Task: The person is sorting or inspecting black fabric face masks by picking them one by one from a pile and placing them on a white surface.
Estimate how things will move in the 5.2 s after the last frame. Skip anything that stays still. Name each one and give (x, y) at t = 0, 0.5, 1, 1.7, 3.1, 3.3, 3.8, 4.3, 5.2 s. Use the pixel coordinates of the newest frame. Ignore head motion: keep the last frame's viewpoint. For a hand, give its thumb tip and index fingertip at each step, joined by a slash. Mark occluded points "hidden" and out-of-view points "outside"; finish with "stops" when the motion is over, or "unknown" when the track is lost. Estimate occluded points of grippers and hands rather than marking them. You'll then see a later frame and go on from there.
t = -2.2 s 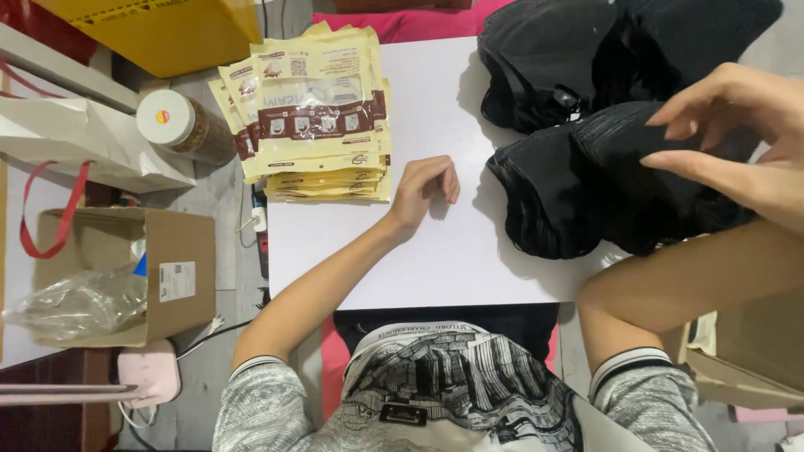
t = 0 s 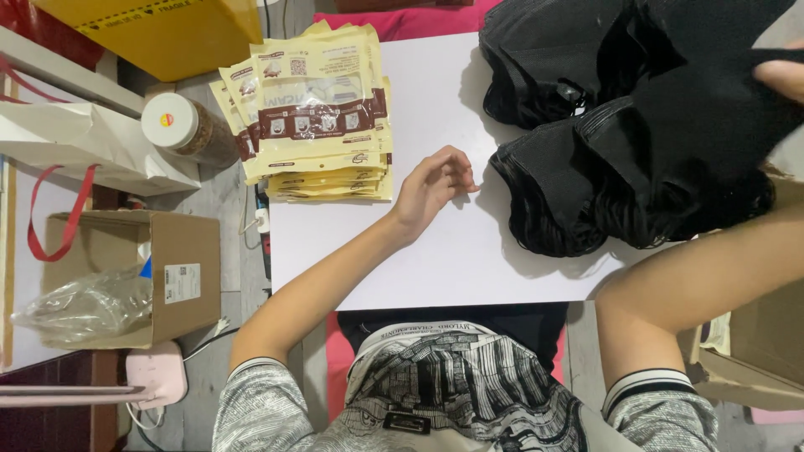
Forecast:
black fabric face mask: hidden hidden (648, 124) (478, 210) (463, 195) (462, 199) (464, 190) (459, 193) (448, 190)
left hand: (443, 152)/(466, 165) (445, 155)/(477, 164) (457, 168)/(475, 177) (453, 162)/(462, 177) (444, 173)/(486, 161) (459, 203)/(488, 159) (456, 184)/(487, 153) (448, 191)/(472, 158) (439, 190)/(462, 152)

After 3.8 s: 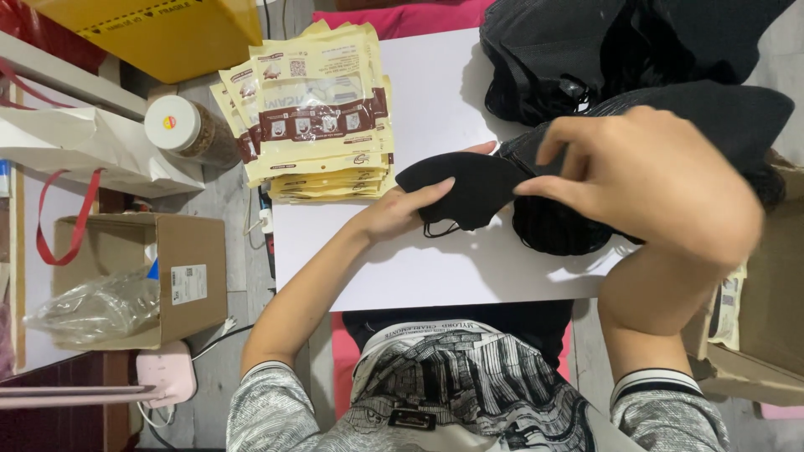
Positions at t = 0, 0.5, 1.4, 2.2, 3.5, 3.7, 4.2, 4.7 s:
left hand: (453, 182)/(485, 149) (446, 189)/(470, 154) (437, 188)/(460, 149) (441, 179)/(466, 151) stops
right hand: (527, 192)/(552, 170) (647, 99)/(679, 82) (669, 112)/(699, 75) (673, 114)/(699, 80) (671, 111)/(701, 72) (671, 112)/(699, 71) (671, 111)/(698, 64) (671, 111)/(704, 70)

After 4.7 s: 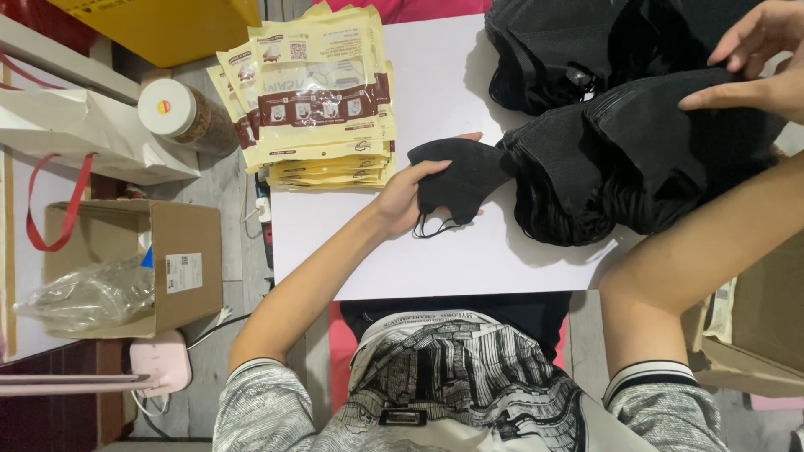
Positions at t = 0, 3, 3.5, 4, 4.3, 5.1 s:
black fabric face mask: (687, 131) hidden hidden (690, 109) (631, 139) (524, 249)
left hand: (451, 163)/(479, 139) (445, 151)/(476, 122) (444, 152)/(474, 121) (449, 155)/(472, 120) (448, 157)/(472, 123) (444, 146)/(471, 122)

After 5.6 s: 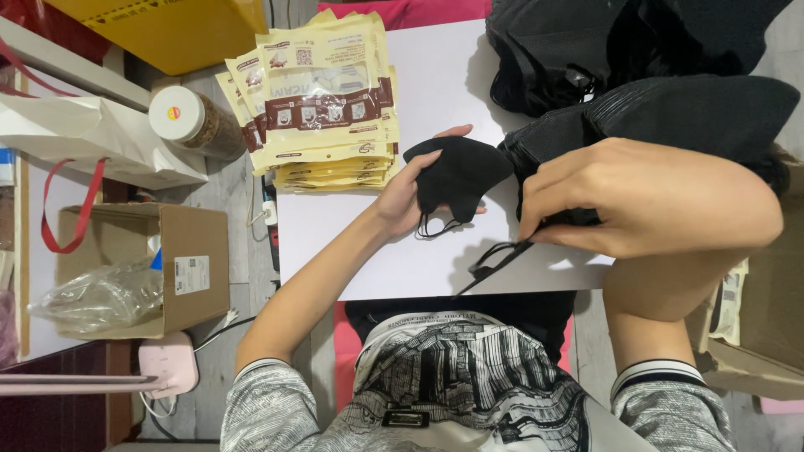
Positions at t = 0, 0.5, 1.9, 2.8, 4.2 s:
black fabric face mask: (496, 265) (459, 233) (460, 189) (459, 190) (450, 188)
left hand: (443, 152)/(470, 131) (433, 144)/(458, 116) (445, 167)/(473, 147) (453, 164)/(474, 151) (437, 153)/(463, 153)
right hand: (542, 239)/(532, 246) (487, 215)/(495, 211) (501, 154)/(508, 164) (492, 162)/(504, 168) (486, 170)/(493, 169)

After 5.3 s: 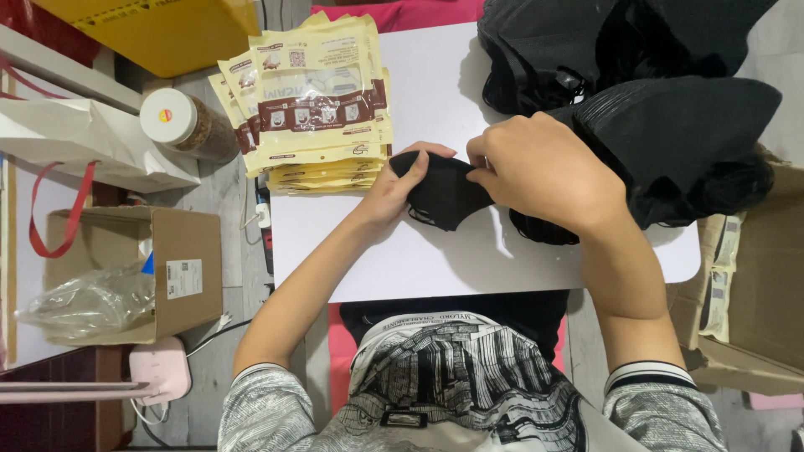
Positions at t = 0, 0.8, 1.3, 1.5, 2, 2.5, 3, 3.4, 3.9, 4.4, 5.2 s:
black fabric face mask: (443, 187) (454, 183) (459, 180) (458, 179) (459, 166) (458, 164) stops
left hand: (424, 152)/(453, 154) (463, 200)/(486, 201) (464, 197)/(481, 209) (456, 194)/(473, 201) (456, 178)/(489, 172) (457, 175)/(486, 173) (453, 172)/(440, 201) (453, 173)/(460, 200) (454, 173)/(476, 183) stops
right hand: (482, 174)/(482, 176) (495, 164)/(493, 164) (502, 161)/(500, 161) (503, 162)/(501, 160) (567, 140)/(577, 128) (627, 107)/(647, 78) (622, 110)/(638, 75) (626, 104)/(642, 70) (638, 103)/(648, 67) (631, 101)/(654, 67) (631, 97)/(653, 72)

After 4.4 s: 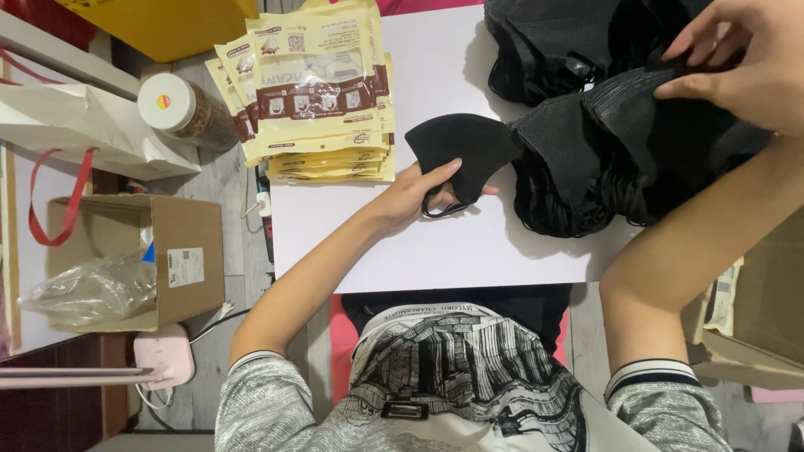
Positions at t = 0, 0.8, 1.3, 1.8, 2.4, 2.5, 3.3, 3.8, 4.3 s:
right hand: (648, 89)/(674, 53) (648, 85)/(672, 59) (651, 93)/(669, 58) (649, 93)/(670, 65) (645, 89)/(673, 76) (648, 88)/(674, 75) (659, 81)/(696, 73) (671, 83)/(703, 75) (670, 72)/(691, 72)

